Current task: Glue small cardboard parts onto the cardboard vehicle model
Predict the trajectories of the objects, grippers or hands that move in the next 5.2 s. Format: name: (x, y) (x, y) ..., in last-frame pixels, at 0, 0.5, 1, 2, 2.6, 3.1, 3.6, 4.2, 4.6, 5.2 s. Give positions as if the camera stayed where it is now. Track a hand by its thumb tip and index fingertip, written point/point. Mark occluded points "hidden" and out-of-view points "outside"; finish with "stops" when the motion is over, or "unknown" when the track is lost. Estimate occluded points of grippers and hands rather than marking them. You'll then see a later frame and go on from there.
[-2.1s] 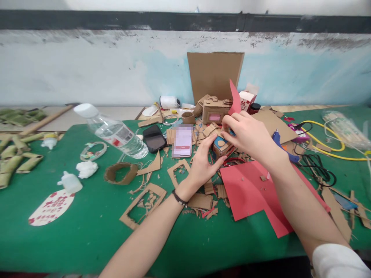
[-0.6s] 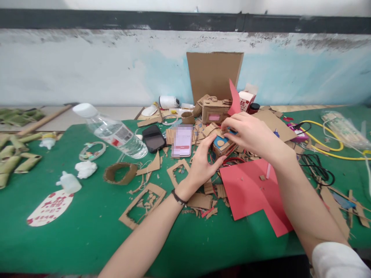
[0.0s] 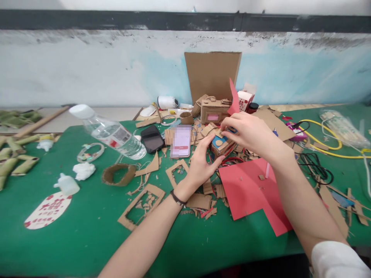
cardboard vehicle model with blue top: (223, 144) (223, 144) (223, 144) (225, 145) (225, 145) (228, 141) (231, 138) (230, 138) (234, 137) (234, 144)
blue hot glue gun: (275, 134) (275, 134) (275, 134) (275, 134) (275, 134) (275, 140) (275, 146) (281, 138) (295, 106) (255, 136)
left hand: (223, 156)/(216, 135) (224, 156)/(216, 134) (224, 156)/(216, 135) (226, 154)/(222, 129) (226, 153)/(220, 129) (225, 153)/(226, 129) (227, 150)/(226, 130) (226, 149)/(225, 130) (227, 151)/(228, 132) (231, 157)/(237, 139)
right hand: (224, 131)/(223, 131) (223, 129)/(223, 131) (224, 131)/(223, 131) (230, 128)/(224, 131) (231, 127)/(223, 130) (240, 119)/(229, 120) (284, 149)/(283, 142) (290, 152)/(286, 140) (276, 124)/(285, 107) (238, 146)/(252, 132)

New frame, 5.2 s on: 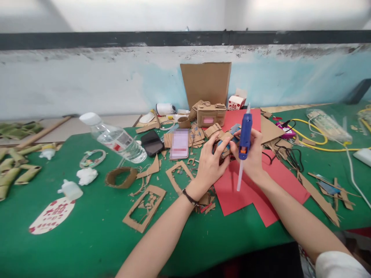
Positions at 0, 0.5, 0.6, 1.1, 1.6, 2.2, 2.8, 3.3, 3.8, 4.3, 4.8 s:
cardboard vehicle model with blue top: (228, 142) (225, 149) (224, 150) (228, 147) (226, 146) (225, 147) (229, 145) (228, 147) (227, 148) stops
blue hot glue gun: (246, 134) (235, 147) (234, 148) (240, 144) (240, 143) (239, 144) (248, 140) (239, 144) stops
left hand: (226, 155)/(230, 137) (226, 156)/(229, 140) (226, 156)/(229, 140) (225, 156)/(226, 136) (227, 156)/(221, 135) (225, 156)/(221, 136) (226, 156)/(222, 135) (226, 156)/(230, 138) stops

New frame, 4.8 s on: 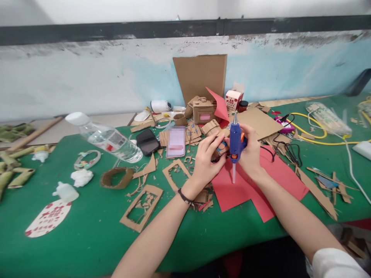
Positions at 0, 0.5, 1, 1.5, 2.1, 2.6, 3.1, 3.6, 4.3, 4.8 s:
cardboard vehicle model with blue top: (223, 147) (222, 146) (224, 143) (224, 144) (222, 146) (221, 147) (220, 145) (220, 145) (221, 146) (229, 135)
blue hot glue gun: (235, 141) (235, 142) (238, 141) (239, 141) (234, 142) (235, 140) (236, 138) (235, 138) (232, 141) (250, 126)
left hand: (223, 153)/(225, 135) (223, 153)/(225, 135) (223, 152)/(226, 134) (223, 153)/(225, 134) (223, 153)/(225, 133) (224, 152)/(223, 132) (199, 138)/(193, 128) (203, 141)/(201, 134) (225, 153)/(223, 133) (226, 141)/(225, 132)
right hand: (228, 140)/(236, 125) (228, 140)/(236, 126) (230, 141)/(236, 126) (230, 140)/(236, 125) (227, 140)/(235, 125) (229, 139)/(235, 125) (229, 137)/(235, 124) (230, 137)/(235, 124) (227, 139)/(232, 125) (238, 128)/(246, 123)

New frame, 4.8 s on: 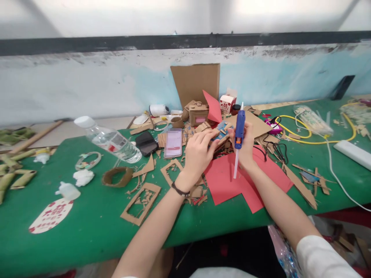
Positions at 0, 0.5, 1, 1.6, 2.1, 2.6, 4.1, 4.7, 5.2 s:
cardboard vehicle model with blue top: (221, 135) (213, 137) stops
blue hot glue gun: (240, 127) (240, 124) (243, 125) (236, 126) (235, 125) (235, 125) (229, 131) (228, 133) (231, 129)
small cardboard frame piece: hidden (209, 123) (204, 122) (202, 126) (195, 129) (195, 130) (198, 128) stops
left hand: (218, 140)/(218, 133) (211, 125)/(211, 121) (200, 129)/(199, 119) (201, 131)/(201, 127) (192, 129)/(195, 128) (190, 129)/(195, 127) (194, 130)/(197, 127) (197, 131)/(198, 128) (194, 130)/(195, 128)
right hand: (229, 129)/(236, 124) (229, 129)/(235, 131) (229, 129)/(230, 134) (226, 130)/(226, 136) (228, 129)/(224, 137) (230, 131)/(225, 138) (225, 136)/(225, 148) (224, 138)/(223, 147) (226, 134)/(223, 141)

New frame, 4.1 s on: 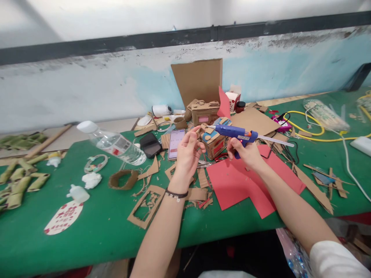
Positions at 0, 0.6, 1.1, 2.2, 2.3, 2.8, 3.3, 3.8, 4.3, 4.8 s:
blue hot glue gun: (235, 134) (233, 136) (236, 132) (260, 133) stops
small cardboard frame piece: (201, 130) (202, 129) (201, 130) (197, 132) (198, 132) (197, 134) (205, 137) (217, 142) (220, 144) (224, 142)
left hand: (196, 132)/(200, 128) (199, 133)/(201, 129) (197, 132)/(197, 130) (192, 132)/(195, 127) (194, 132)/(196, 127) (190, 130)/(197, 126) (200, 136)/(203, 127) (214, 142)/(217, 136) (217, 141)/(219, 137) (222, 144)/(222, 136)
right hand: (229, 138)/(230, 149) (228, 140)/(227, 148) (231, 135)/(228, 142) (268, 135)/(266, 126) (260, 134)/(260, 130) (233, 146)/(233, 147) (238, 137)/(237, 131) (234, 147)/(234, 136) (241, 136)/(236, 137) (241, 143)/(236, 136)

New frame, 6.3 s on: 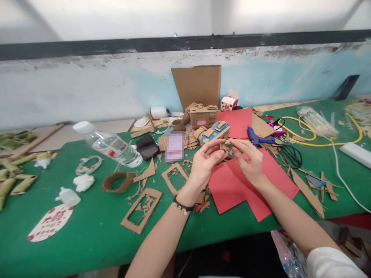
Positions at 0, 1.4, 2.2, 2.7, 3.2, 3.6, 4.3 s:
small cardboard frame piece: (225, 147) (224, 146) (225, 147) (226, 150) (228, 154) stops
small flat cardboard rectangle: (228, 144) (226, 145) (227, 147) (229, 150) (230, 153) (230, 153) (229, 156)
left hand: (225, 151)/(221, 141) (225, 152)/(221, 140) (225, 150)/(222, 147) (225, 149)/(221, 149) (229, 152)/(225, 153) (228, 153)/(227, 153) (227, 154)/(226, 157)
right hand: (234, 149)/(229, 141) (229, 154)/(226, 144) (230, 154)/(227, 146) (228, 155)/(228, 147) (229, 153)/(230, 155) (229, 154)/(229, 155) (229, 157)/(227, 157)

